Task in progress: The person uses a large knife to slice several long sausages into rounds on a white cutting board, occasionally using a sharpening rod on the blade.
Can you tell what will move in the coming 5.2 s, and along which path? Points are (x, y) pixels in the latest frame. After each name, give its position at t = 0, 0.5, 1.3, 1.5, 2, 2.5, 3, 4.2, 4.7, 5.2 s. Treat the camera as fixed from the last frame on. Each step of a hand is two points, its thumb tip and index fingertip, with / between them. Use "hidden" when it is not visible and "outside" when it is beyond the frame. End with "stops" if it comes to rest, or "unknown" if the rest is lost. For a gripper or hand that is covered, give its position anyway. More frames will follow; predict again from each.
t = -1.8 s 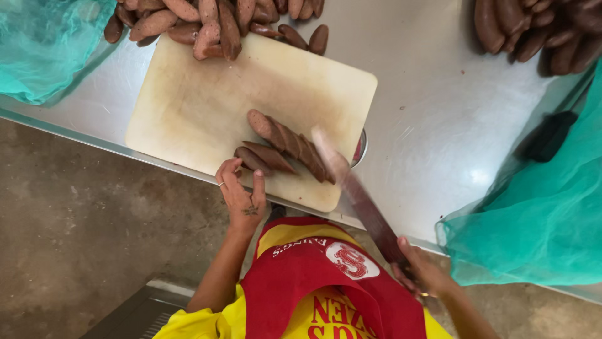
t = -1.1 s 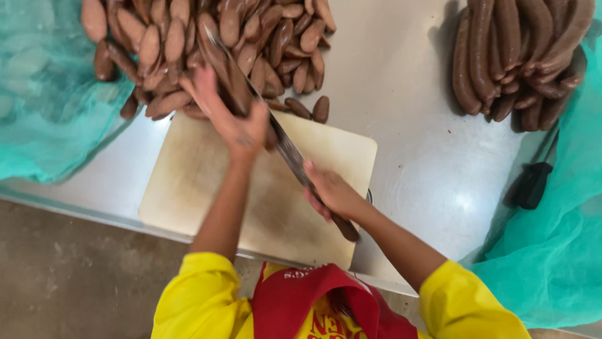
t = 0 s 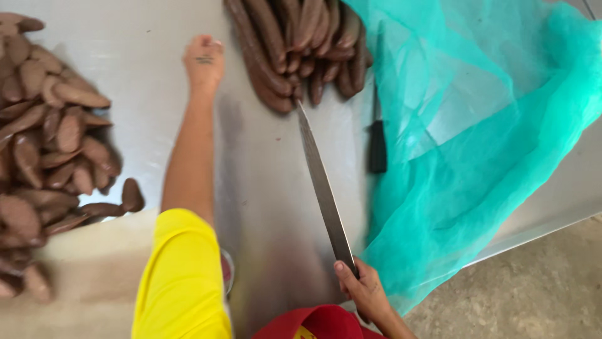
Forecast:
large knife with brown handle: (329, 212) (360, 213) (252, 285) (251, 286) (300, 316) (208, 281) (229, 281) (240, 289) (295, 327) (199, 298)
long brown sausage: (248, 58) (235, 72) (159, 321) (144, 330) (137, 327) (133, 330) outside outside (135, 336) (135, 336)
left hand: (217, 42)/(209, 41) (241, 79)/(229, 72) (195, 315)/(181, 294) (213, 315)/(213, 300) (233, 308)/(224, 309) (231, 307)/(220, 309) (234, 317)/(221, 314) (216, 328)/(211, 325) (222, 318)/(214, 317) (219, 316)/(211, 317)
right hand: (339, 264)/(341, 278) (359, 263)/(363, 276) (306, 308)/(317, 311) (305, 310)/(317, 315) outside (265, 307)/(270, 295) (270, 306)/(285, 300) (287, 306)/(304, 309) outside (251, 321)/(279, 326)

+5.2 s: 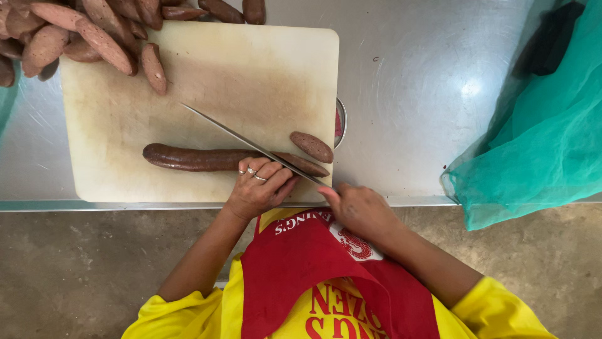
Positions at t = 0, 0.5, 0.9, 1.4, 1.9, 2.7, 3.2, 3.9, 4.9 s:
large knife with brown handle: (273, 156) (268, 151) (356, 203) (301, 174) (342, 195) (274, 161) (348, 199) (232, 146) (247, 157)
long brown sausage: (235, 160) (234, 160) (231, 157) (230, 156) (244, 159) (238, 156) (247, 158) (246, 157) (251, 153)
left hand: (295, 177)/(291, 174) (291, 177)/(288, 173) (282, 176)/(271, 170) (282, 176)/(273, 169) (278, 174)/(268, 171) (274, 173)/(265, 169) (261, 173)/(252, 172) (261, 174)/(253, 169) (250, 171)/(241, 166)
right hand: (324, 191)/(344, 205) (317, 182)/(337, 199) (405, 239)/(412, 251) (349, 202)/(364, 215) (378, 217)/(385, 223) (322, 191)/(335, 210) (390, 222)/(398, 232) (277, 177)/(307, 190) (291, 183)/(313, 199)

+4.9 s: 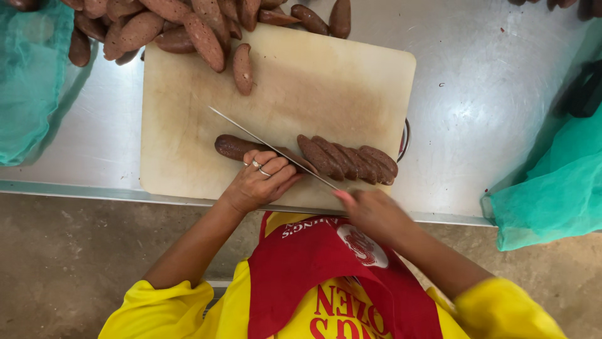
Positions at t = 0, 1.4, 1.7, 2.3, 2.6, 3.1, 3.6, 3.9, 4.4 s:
large knife with brown handle: (293, 161) (369, 231) (363, 235) (336, 206) (302, 183) (360, 223) (262, 160) (325, 201) (322, 191)
long brown sausage: (303, 158) (328, 157) (329, 156) (323, 156) (318, 158) (323, 153) stops
left hand: (298, 175)/(294, 169) (318, 198)/(315, 194) (316, 201)/(315, 197) (308, 197)/(306, 197) (305, 193)/(299, 192) (293, 189)/(292, 184) (292, 188)/(292, 182) (292, 189)/(292, 187) (289, 187)/(280, 182)
right hand: (337, 191)/(350, 209) (416, 267)/(431, 275) (409, 274)/(424, 277) (376, 234)/(388, 245) (348, 211)/(366, 221) (412, 261)/(430, 271) (308, 196)/(328, 206) (359, 225)/(374, 234) (365, 217)/(373, 225)

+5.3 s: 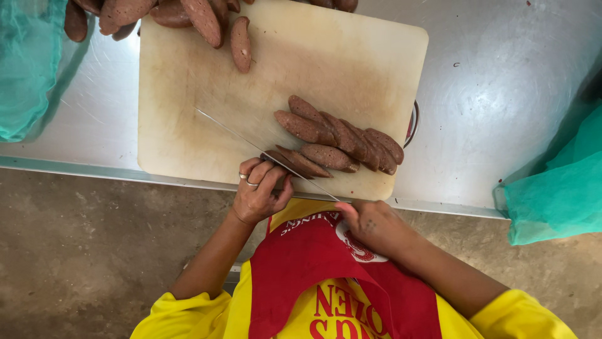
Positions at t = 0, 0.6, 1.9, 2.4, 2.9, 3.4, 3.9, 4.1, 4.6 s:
large knife with brown handle: (290, 169) (301, 174) (305, 55) (433, 80) (519, 115) (557, 160) (534, 142) (456, 147) (387, 153)
long brown sausage: (329, 143) (327, 147) outside outside hidden hidden hidden hidden hidden
long brown sausage: hidden hidden outside outside outside outside outside (370, 163) (323, 159)
left hand: (286, 176)/(286, 170) (284, 175)/(281, 171) outside outside outside outside (416, 44)/(392, 30) (341, 179)/(326, 150) (366, 182)/(382, 175)
right hand: (339, 204)/(350, 214) (347, 207)/(367, 216) (337, 39)/(329, 112) (448, 115)/(418, 150) (520, 176)/(491, 190) (542, 212)/(513, 217) (538, 208)/(491, 211) (480, 206)/(454, 213) (431, 214)/(423, 221)

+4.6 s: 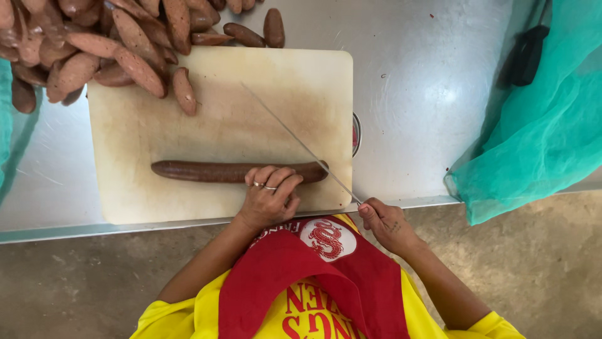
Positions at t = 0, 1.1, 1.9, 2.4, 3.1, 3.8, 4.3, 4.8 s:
large knife with brown handle: (315, 158) (262, 161) (294, 176) (353, 199) (244, 165) (341, 214) (251, 171) (330, 212)
long brown sausage: (240, 173) (230, 173) (233, 171) (225, 175) (218, 176) (220, 176) (223, 176) (228, 176)
left hand: (291, 187)/(299, 178) (302, 187)/(297, 185) (298, 187)/(295, 181) (281, 189)/(274, 186) (273, 187)/(268, 183) (261, 188)/(253, 183) (261, 189)/(253, 185) (249, 188)/(242, 185)
right hand: (361, 205)/(362, 214) (318, 184)/(336, 185) (343, 206)/(344, 204) (405, 223)/(409, 229) (302, 191)/(323, 199) (396, 247)/(407, 249) (304, 199)/(323, 201) (389, 247)/(409, 259)

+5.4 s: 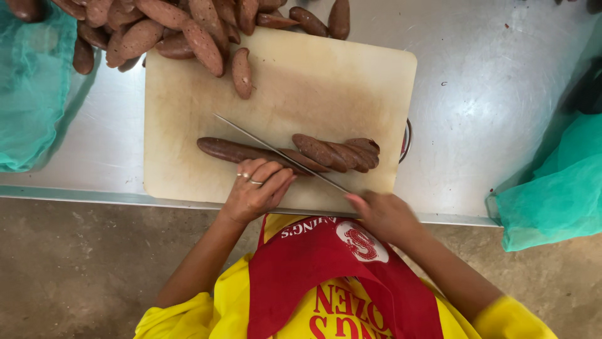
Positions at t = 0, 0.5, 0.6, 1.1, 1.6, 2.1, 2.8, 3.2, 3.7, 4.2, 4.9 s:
large knife with brown handle: (303, 167) (339, 200) (306, 175) (336, 189) (294, 166) (322, 183) (224, 127) (323, 195) (218, 123) (280, 172) (401, 229)
long brown sausage: (287, 158) (285, 155) (286, 154) (292, 151) (293, 149) (300, 147) (304, 144) (301, 148) (300, 141) (306, 157) (330, 184)
left hand: (292, 176)/(290, 172) (286, 172)/(280, 167) (286, 172)/(281, 166) (267, 166)/(261, 162) (269, 166)/(265, 158) (260, 165)/(255, 157) (259, 165)/(256, 154) (243, 160)/(240, 153) (243, 154)/(235, 144) (239, 166)/(232, 162) (334, 179)/(280, 156)
right hand: (350, 197)/(362, 203) (391, 237)/(395, 243) (351, 214)/(364, 220) (380, 217)/(384, 222) (335, 198)/(349, 211) (368, 216)/(367, 215) (276, 167)/(298, 177) (364, 227)/(367, 235) (266, 163)/(293, 180) (322, 201)/(345, 215) (421, 236)/(418, 273)

